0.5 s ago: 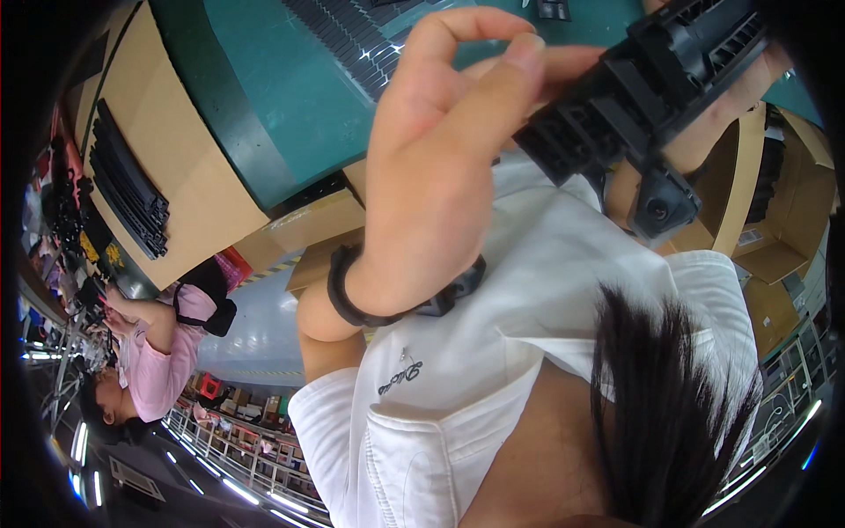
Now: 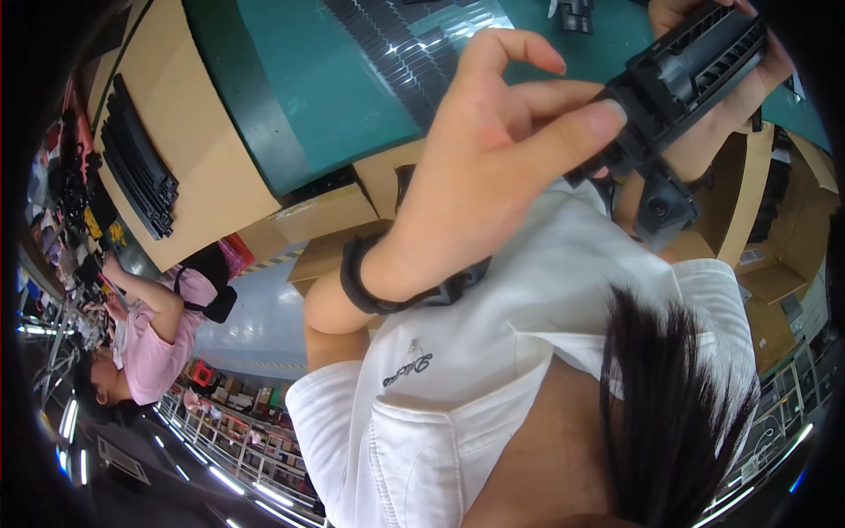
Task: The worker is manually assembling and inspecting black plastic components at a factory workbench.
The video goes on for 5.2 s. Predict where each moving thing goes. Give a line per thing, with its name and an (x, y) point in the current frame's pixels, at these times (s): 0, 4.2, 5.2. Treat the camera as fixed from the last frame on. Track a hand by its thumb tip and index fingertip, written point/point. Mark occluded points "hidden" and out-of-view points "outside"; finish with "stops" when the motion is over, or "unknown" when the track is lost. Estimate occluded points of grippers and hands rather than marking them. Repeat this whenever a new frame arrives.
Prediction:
bundle of black plastic strips: (676, 82) (676, 89) (690, 104)
left hand: (612, 115)/(556, 59) (434, 34)/(437, 27) (552, 91)/(553, 85)

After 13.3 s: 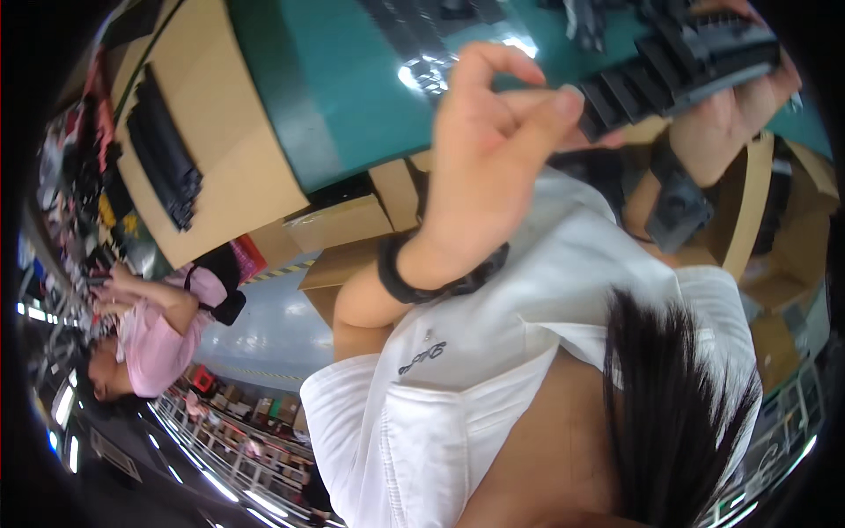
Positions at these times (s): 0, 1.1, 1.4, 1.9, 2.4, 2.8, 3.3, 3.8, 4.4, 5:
bundle of black plastic strips: (693, 63) (159, 140) (176, 115) stops
bundle of black plastic strips: hidden outside outside outside outside outside outside outside outside (512, 11)
left hand: (568, 92)/(525, 68) (178, 141)/(155, 160) (313, 11)/(279, 4) outside outside outside outside (524, 48)/(500, 29) (472, 7)/outside (469, 34)/(452, 17)

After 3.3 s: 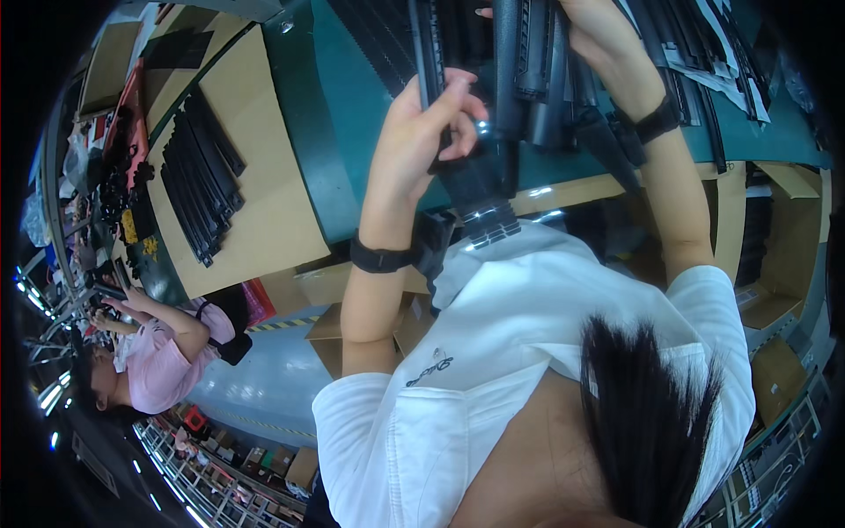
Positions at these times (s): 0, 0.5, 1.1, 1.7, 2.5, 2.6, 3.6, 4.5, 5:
bundle of black plastic strips: (526, 53) (514, 81) (508, 80) (502, 91) (500, 108) (497, 109) (482, 98) (467, 112) (475, 103)
left hand: (463, 73)/(470, 74) (511, 123)/(493, 107) (471, 87)/(449, 73) (469, 111)/(456, 95) (518, 116)/(512, 113) (518, 118)/(512, 114) (492, 127)/(471, 100) (475, 101)/(479, 95) (464, 87)/(491, 92)
right hand: outside outside outside/(512, 3) (536, 10)/(519, 8) (496, 20)/(494, 21) (494, 17)/(490, 21) (539, 12)/(503, 1) (524, 11)/(491, 3) outside

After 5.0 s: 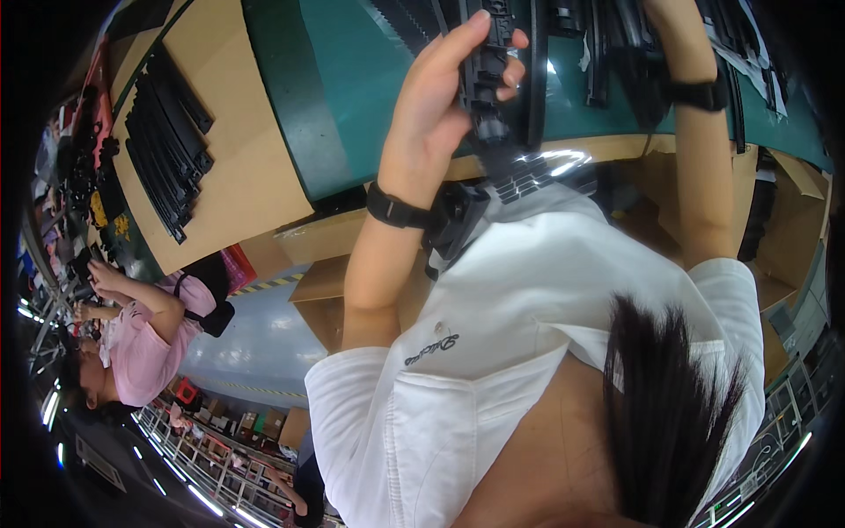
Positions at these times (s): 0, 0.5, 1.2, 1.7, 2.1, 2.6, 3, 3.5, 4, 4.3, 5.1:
bundle of black plastic strips: (483, 40) (500, 48) (470, 78) (499, 105) (528, 86) (520, 84) (511, 70) (525, 94) (522, 103) (476, 100) (600, 113)
left hand: (470, 22)/(500, 31) (498, 48)/(539, 50) (442, 92)/(490, 112) (482, 53)/(538, 79) (478, 76)/(526, 146) (491, 77)/(532, 112) (491, 73)/(485, 77) (471, 47)/(541, 81) (494, 34)/(537, 50) (439, 60)/(486, 88) (561, 60)/(635, 130)

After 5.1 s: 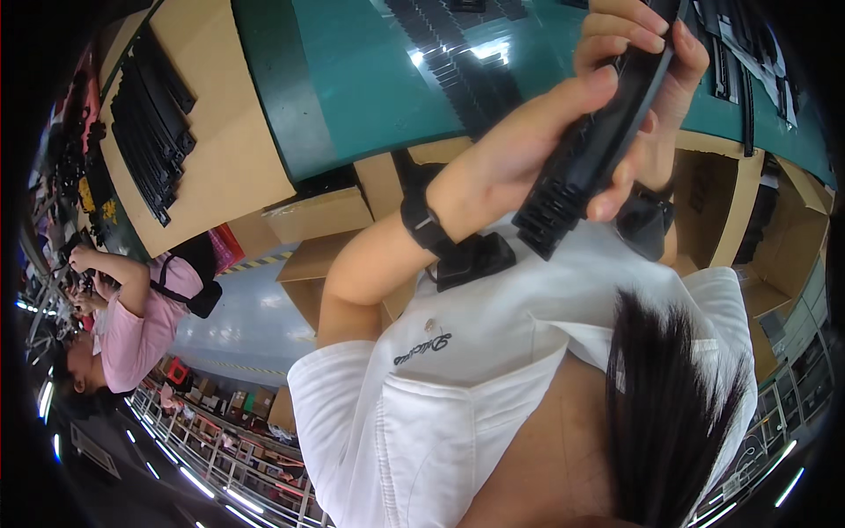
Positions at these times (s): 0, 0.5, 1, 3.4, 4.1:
bundle of black plastic strips: (618, 106) (636, 108) (633, 98) (667, 114) (671, 98)
left hand: (583, 44)/(654, 129) (491, 51)/(486, 43) (477, 52)/(482, 47) (576, 78)/(576, 81) (483, 58)/(494, 47)

